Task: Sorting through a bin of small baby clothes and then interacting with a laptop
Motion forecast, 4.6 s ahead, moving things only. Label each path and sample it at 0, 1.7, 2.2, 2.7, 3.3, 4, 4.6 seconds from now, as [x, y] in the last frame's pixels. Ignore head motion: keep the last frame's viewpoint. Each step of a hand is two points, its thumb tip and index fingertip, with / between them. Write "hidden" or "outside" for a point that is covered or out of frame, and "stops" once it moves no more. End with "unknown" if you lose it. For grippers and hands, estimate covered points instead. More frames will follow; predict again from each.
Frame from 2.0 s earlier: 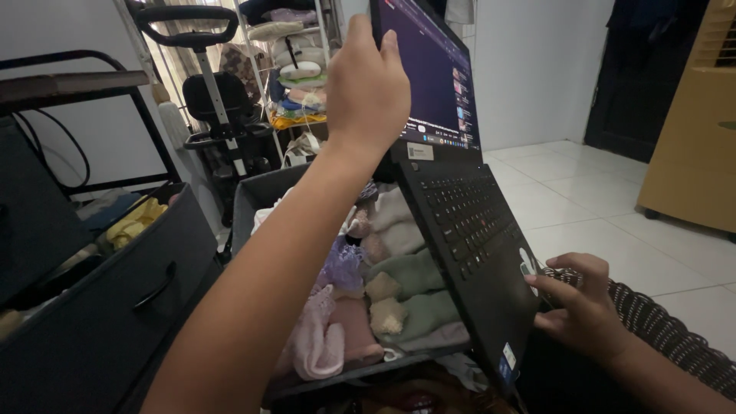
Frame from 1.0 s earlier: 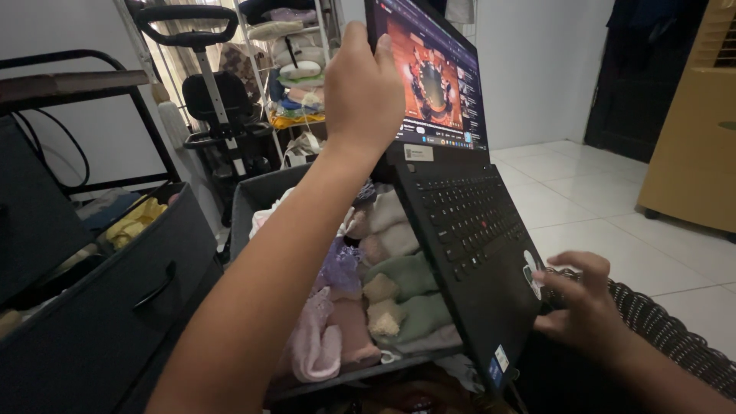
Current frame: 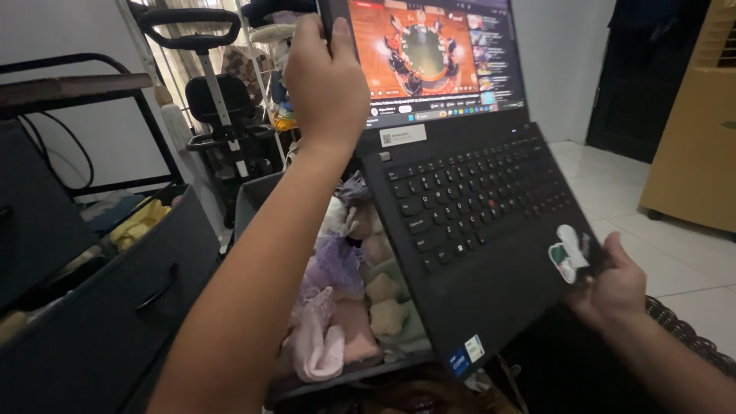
left hand: [337, 25]/[341, 50] [202, 204]/[241, 195] [246, 212]/[268, 203] [274, 214]/[275, 209] [273, 221]/[273, 214] [298, 236]/[299, 217] [298, 244]/[300, 225]

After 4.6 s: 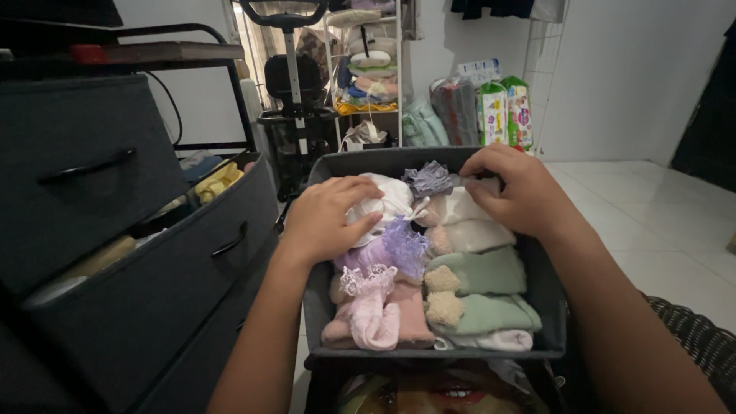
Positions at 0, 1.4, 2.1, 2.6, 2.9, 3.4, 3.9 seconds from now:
green baby sock with beige star: [476, 273] [455, 274] [465, 249] [466, 257] [464, 276] [464, 278] [452, 271]
green baby sock with beige star: [482, 314] [482, 314] [482, 314] [482, 314] [482, 314] [482, 314] [461, 312]
left hand: [379, 216]/[381, 199] [370, 204]/[373, 186] [370, 207]/[372, 190] [371, 205]/[372, 190] [372, 207]/[373, 190] [374, 210]/[373, 191] [367, 207]/[369, 193]
right hand: [469, 188]/[462, 174] [468, 274]/[461, 257] [469, 236]/[457, 221] [469, 235]/[462, 224] [462, 263]/[454, 257] [461, 266]/[460, 258] [464, 333]/[437, 301]

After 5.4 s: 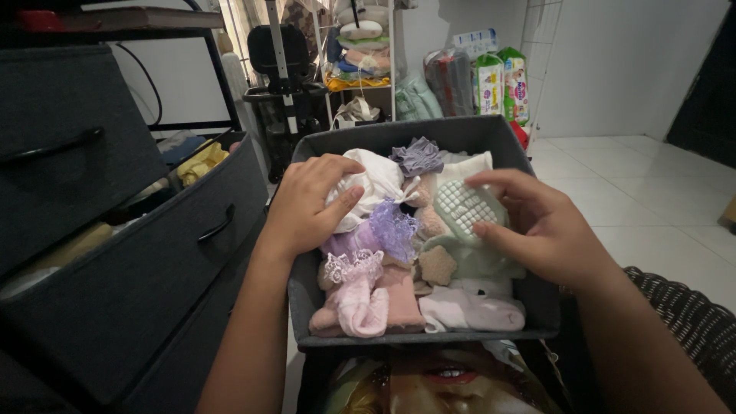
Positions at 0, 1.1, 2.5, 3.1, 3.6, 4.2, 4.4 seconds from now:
green baby sock with beige star: [475, 224] [452, 234] [489, 222] [472, 281] stops
right hand: [477, 229]/[467, 188] [460, 253]/[450, 245] [496, 199]/[494, 180] [467, 256]/[463, 249] [471, 240]/[468, 245] [479, 224]/[473, 238] [483, 225]/[476, 238]

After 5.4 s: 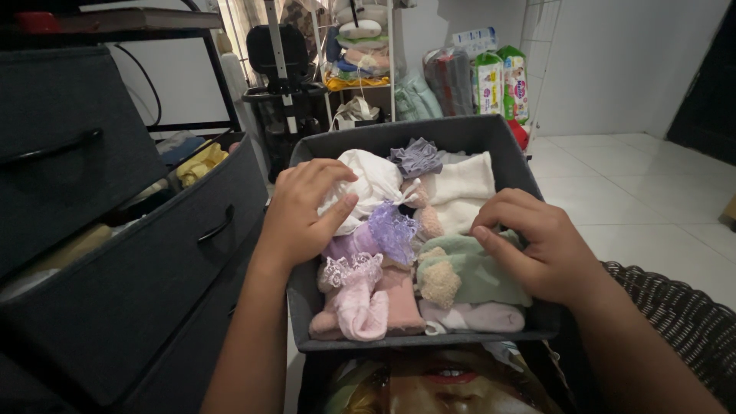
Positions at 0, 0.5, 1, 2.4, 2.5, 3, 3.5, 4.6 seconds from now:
green baby sock with beige star: [471, 274] [472, 274] [466, 277] [481, 229] [480, 232] [499, 214] [431, 286] [369, 267]
left hand: [354, 196]/[356, 184] [355, 197]/[356, 185] [352, 246]/[362, 231] [368, 291]/[372, 275] [371, 297]/[374, 276] [375, 303]/[379, 280] [394, 324]/[380, 265] [377, 285]/[357, 243]
right hand: [480, 231]/[474, 238] [474, 237]/[469, 241] [477, 255]/[468, 250] [487, 215]/[491, 196] [482, 221]/[488, 205] [506, 198]/[511, 178] [435, 274]/[434, 258] [471, 267]/[456, 235]

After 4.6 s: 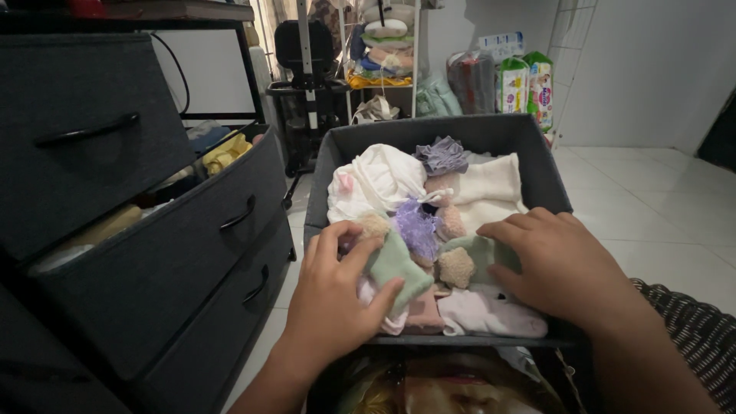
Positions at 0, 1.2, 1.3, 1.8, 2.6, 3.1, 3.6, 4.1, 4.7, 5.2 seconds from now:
green baby sock with beige star: [475, 262] [399, 264] [395, 258] [368, 246] [363, 235] [354, 236] [348, 241] [349, 242] [349, 243] [346, 232]
green baby sock with beige star: [391, 265] hidden hidden [402, 292] [401, 276] [396, 266] [392, 267] stops
cream baby sock with pink patch: [478, 181] [478, 181] [478, 181] [478, 181] [478, 181] [478, 181] [478, 181] [481, 183] [486, 200] [449, 230]
cream baby sock with pink patch: [475, 216] [475, 216] [475, 216] [475, 216] [475, 216] [475, 216] [475, 216] [478, 224] [482, 278] [482, 278]
left hand: [398, 283]/[380, 240] [385, 289]/[371, 230] [380, 280]/[361, 222] [351, 253]/[322, 198] [343, 247]/[350, 217] [371, 262]/[360, 230] [379, 268]/[362, 234] [377, 271]/[361, 236] [380, 275]/[365, 235] [397, 287]/[379, 237]
right hand: [493, 272]/[478, 239] [455, 269]/[440, 251] [460, 263]/[447, 245] [472, 233]/[462, 218] [497, 224]/[486, 210] [491, 228]/[485, 198] [484, 224]/[495, 195] [499, 211]/[507, 176] [516, 192]/[525, 192] [487, 222]/[501, 232]

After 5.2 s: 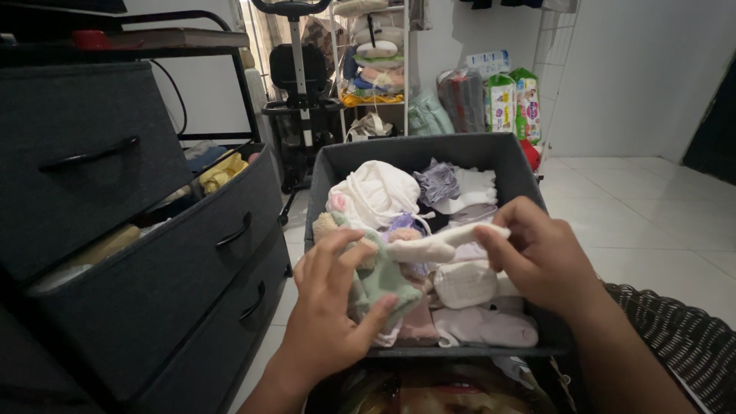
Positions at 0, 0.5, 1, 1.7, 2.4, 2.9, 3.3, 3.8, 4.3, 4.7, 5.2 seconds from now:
green baby sock with beige star: [389, 285] [377, 255] stops
cream baby sock with pink patch: [443, 244] [431, 277] [430, 276] [436, 275] [436, 281] [436, 282] [435, 286] [421, 248] [367, 174] stops
left hand: [394, 301]/[375, 252] [386, 301]/[381, 268] [386, 295]/[378, 261] [394, 315]/[409, 293] [404, 319]/[399, 295] [411, 322]/[406, 290] [407, 326]/[411, 294] [373, 295]/[364, 265] [339, 195]/[340, 173] [339, 201]/[340, 190] [347, 212]/[341, 194]
right hand: [480, 234]/[494, 243] [471, 259]/[480, 261] [475, 254]/[482, 254] [471, 275]/[501, 277] [470, 285]/[519, 290] [473, 281]/[519, 290] [475, 286]/[514, 294] [500, 253]/[496, 271] [478, 263]/[482, 267] [488, 291]/[459, 263] [485, 287]/[454, 265]

